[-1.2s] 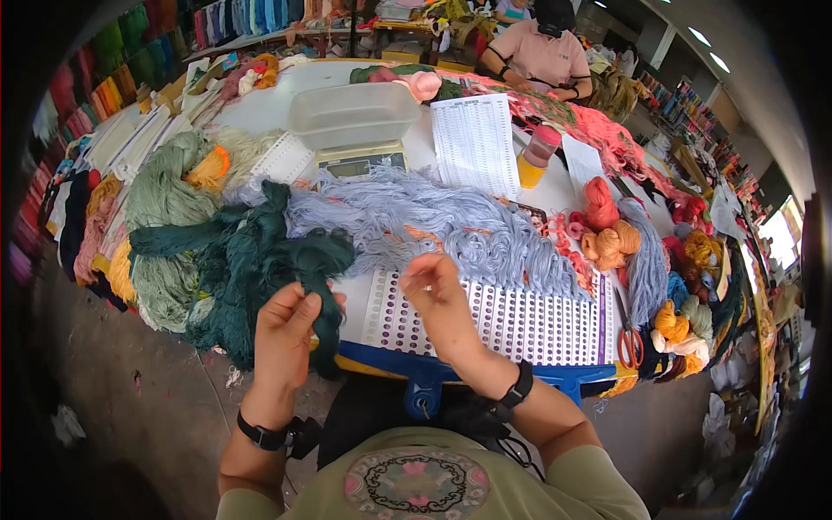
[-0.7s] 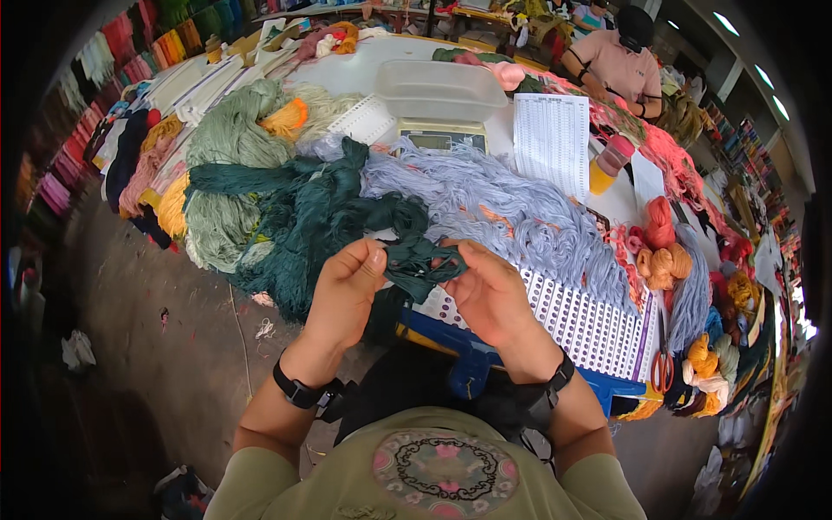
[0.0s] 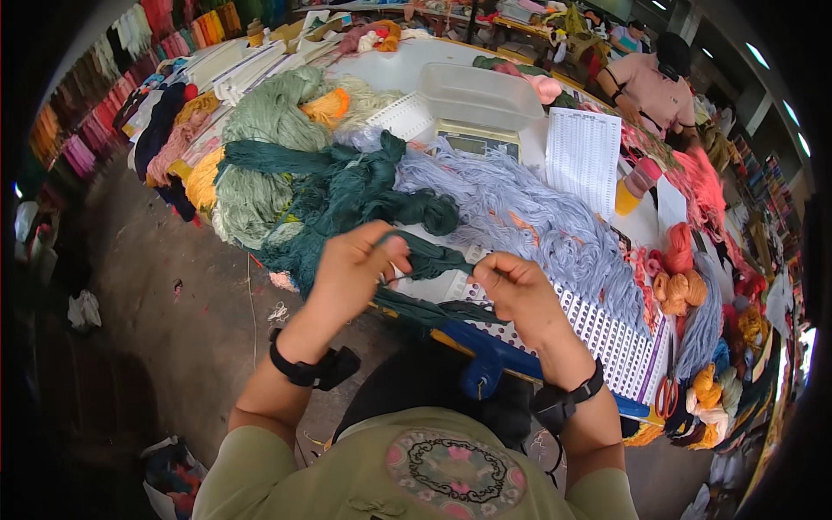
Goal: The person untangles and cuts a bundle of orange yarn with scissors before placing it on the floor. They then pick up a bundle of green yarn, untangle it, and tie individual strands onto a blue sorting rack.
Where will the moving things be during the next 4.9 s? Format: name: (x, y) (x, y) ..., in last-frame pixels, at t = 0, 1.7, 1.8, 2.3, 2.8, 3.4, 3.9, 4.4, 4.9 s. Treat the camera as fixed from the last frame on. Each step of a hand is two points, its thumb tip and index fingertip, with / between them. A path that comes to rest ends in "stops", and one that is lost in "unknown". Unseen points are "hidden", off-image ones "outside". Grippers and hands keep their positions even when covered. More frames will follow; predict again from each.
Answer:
long dark green yarn bundle: (422, 260) hidden (235, 289) (429, 273) (439, 269) (451, 269) (456, 276) (459, 278) (454, 266)
right hand: (475, 270)/(474, 276) (490, 290)/(491, 291) (461, 309)/(463, 305) (459, 289)/(454, 287) (477, 278)/(468, 280) (484, 281)/(477, 281) (505, 274)/(496, 273) (488, 286)/(484, 274) (498, 288)/(491, 285)

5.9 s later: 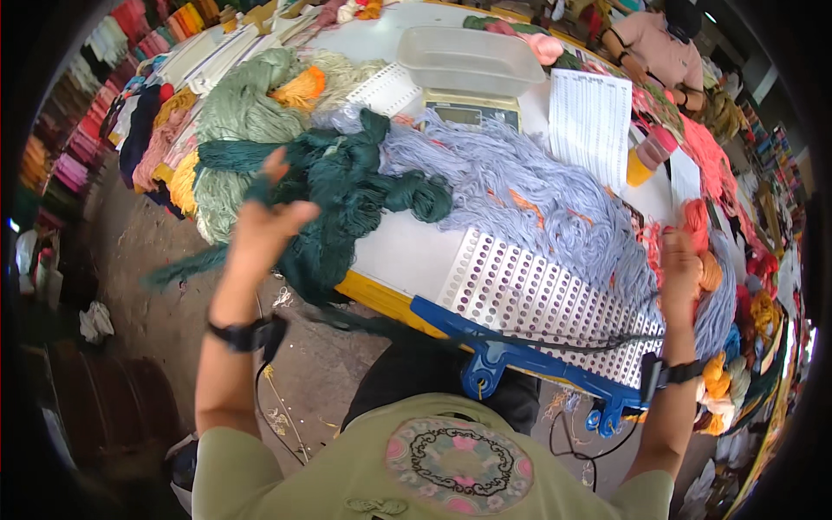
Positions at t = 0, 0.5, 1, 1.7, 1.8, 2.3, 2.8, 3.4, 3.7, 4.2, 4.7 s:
long dark green yarn bundle: (260, 201) (255, 125) (219, 113) (427, 221) (432, 218) (436, 212) (442, 208) (408, 203) (411, 204) (405, 212) (441, 227)
large dark green yarn pile: (331, 188) (297, 164) (293, 166) (304, 183) stops
sage green yarn skein: (241, 123) (234, 102) (266, 82) (256, 117) stops
thin dark green yarn strand: (598, 346) (582, 334) (536, 334) (513, 288) (514, 294) (517, 291) (515, 291) (500, 276) (503, 279) (506, 276) (502, 271)
left hand: (306, 204)/(281, 156) (270, 123)/(257, 126) (258, 100)/(253, 80) (464, 246)/(454, 252) (469, 243)/(454, 243) (464, 229)/(456, 239) (460, 234)/(452, 243) (431, 218)/(428, 226) (438, 217)/(430, 220) (423, 209)/(428, 210) (463, 247)/(475, 249)
right hand: (678, 248)/(674, 247) (620, 271)/(616, 280) (487, 255)/(486, 257) (506, 225)/(505, 231) (494, 235)/(494, 236) (480, 235)/(483, 231) (475, 234)/(481, 229) (477, 241)/(478, 233) (476, 241)/(478, 233) (475, 240)/(477, 233) (471, 241)/(473, 225)

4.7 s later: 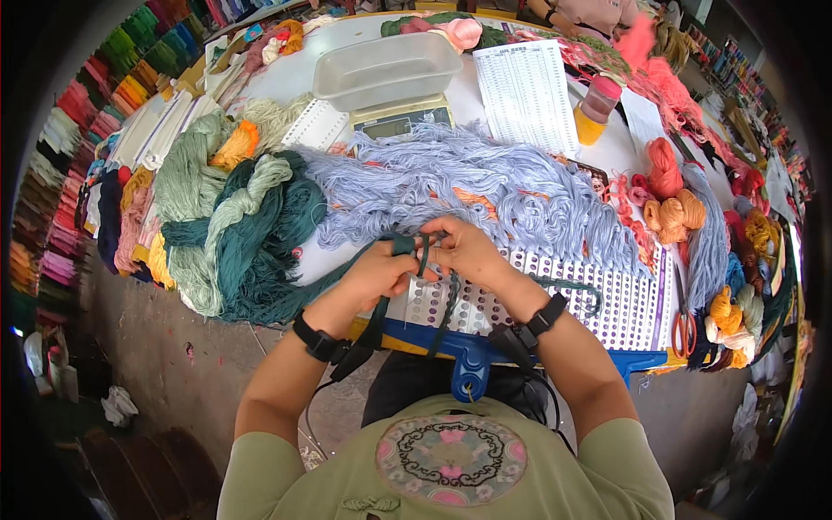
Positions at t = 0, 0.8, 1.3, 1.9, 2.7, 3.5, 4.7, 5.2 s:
long dark green yarn bundle: (394, 246) (207, 266) (120, 352) (343, 231) (446, 260) (535, 276) (397, 287) (226, 316)
thin dark green yarn strand: (449, 279) (363, 242) (360, 233) stops
thin dark green yarn strand: hidden hidden hidden hidden hidden (559, 282) (548, 292) (626, 313)
left hand: (419, 260)/(433, 258) (164, 206)/(171, 215) (80, 316)/(90, 306) (371, 247)/(365, 241) (433, 206)/(474, 215) (547, 213)/(564, 229) (404, 257)/(413, 259) (155, 288)/(157, 293)
right hand: (427, 251)/(428, 234) (434, 250)/(437, 247) (441, 250)/(443, 242) (437, 233)/(427, 219) (458, 252)/(453, 241) (576, 245)/(567, 251) (585, 280)/(580, 277) (746, 280)/(745, 276)

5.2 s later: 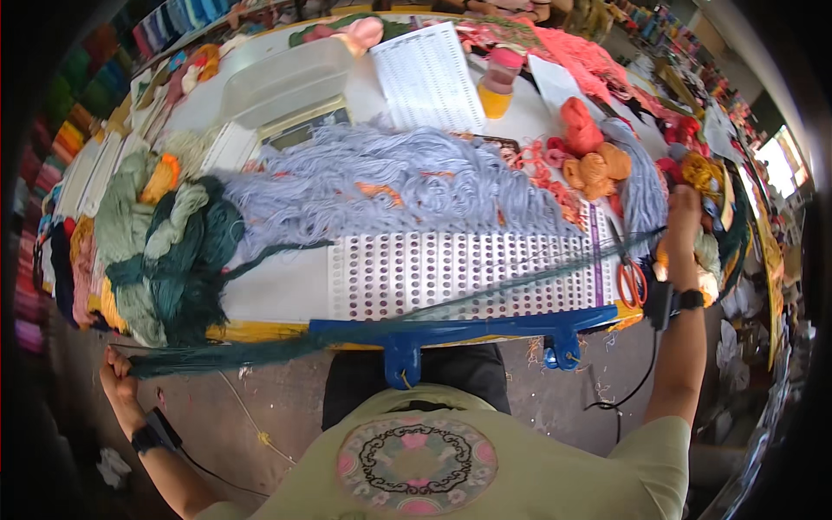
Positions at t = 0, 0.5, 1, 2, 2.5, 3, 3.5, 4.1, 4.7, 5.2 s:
long dark green yarn bundle: (175, 360) (231, 338) (262, 265) (234, 286) (190, 308) (139, 345) (302, 245) (314, 233) (302, 248) (234, 291)
thin dark green yarn strand: (559, 269) (496, 259) (600, 324) (594, 395) (632, 370) (586, 321) (529, 267) (527, 266) (504, 261) (305, 243)
left hand: (106, 347)/(109, 352) (218, 287)/(227, 270) (285, 257)/(288, 257) (239, 237)/(242, 241) (141, 227)/(153, 203) (78, 296)/(79, 277) (352, 250)/(338, 249) (340, 243)/(338, 253) (326, 240)/(337, 235) (230, 243)/(219, 253)
right hand: (680, 209)/(678, 206) (544, 210)/(544, 210) (655, 322)/(647, 321) (674, 419)/(671, 416) (722, 289)/(720, 280) (706, 118)/(698, 111) (363, 237)/(363, 234) (356, 240)/(360, 228) (368, 245)/(375, 236) (366, 257)/(371, 240)

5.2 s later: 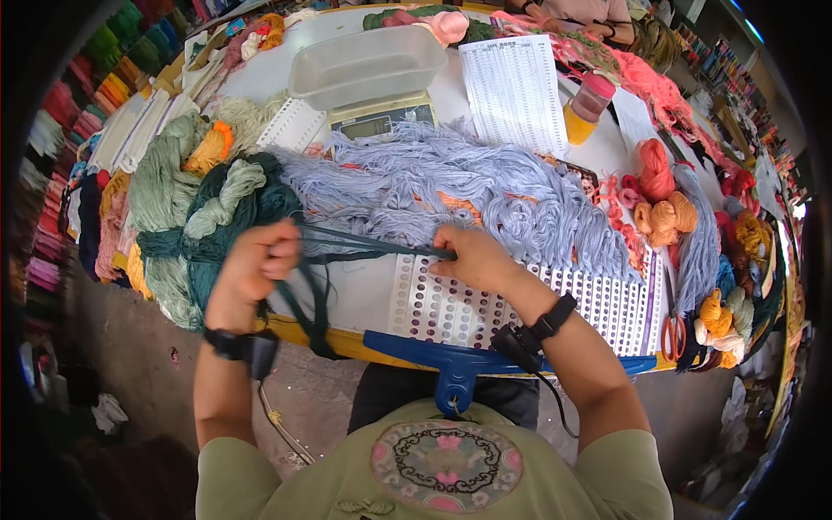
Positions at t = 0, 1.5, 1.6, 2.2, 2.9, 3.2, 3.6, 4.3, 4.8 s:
long dark green yarn bundle: (289, 279) (388, 256) (388, 256) (406, 269) (247, 292) (174, 338) (365, 240) (408, 235) (370, 229)
thin dark green yarn strand: (377, 244) (331, 269) stops
thin dark green yarn strand: hidden hidden hidden (453, 247) (559, 273) (635, 281) (597, 286) (585, 285) (567, 281)
left hand: (293, 228)/(279, 237) (425, 225)/(422, 241) (427, 229)/(422, 244) (411, 211)/(456, 217) (175, 253)/(184, 246) (106, 305)/(108, 290) (417, 249)/(416, 253) (431, 249)/(424, 262) (400, 235)/(399, 242)
right hand: (436, 268)/(443, 251) (453, 249)/(444, 250) (456, 248)/(448, 249) (458, 239)/(442, 233) (681, 239)/(675, 238) (744, 257)/(741, 258) (456, 246)/(455, 244) (444, 247)/(452, 236) (455, 248)/(461, 241)

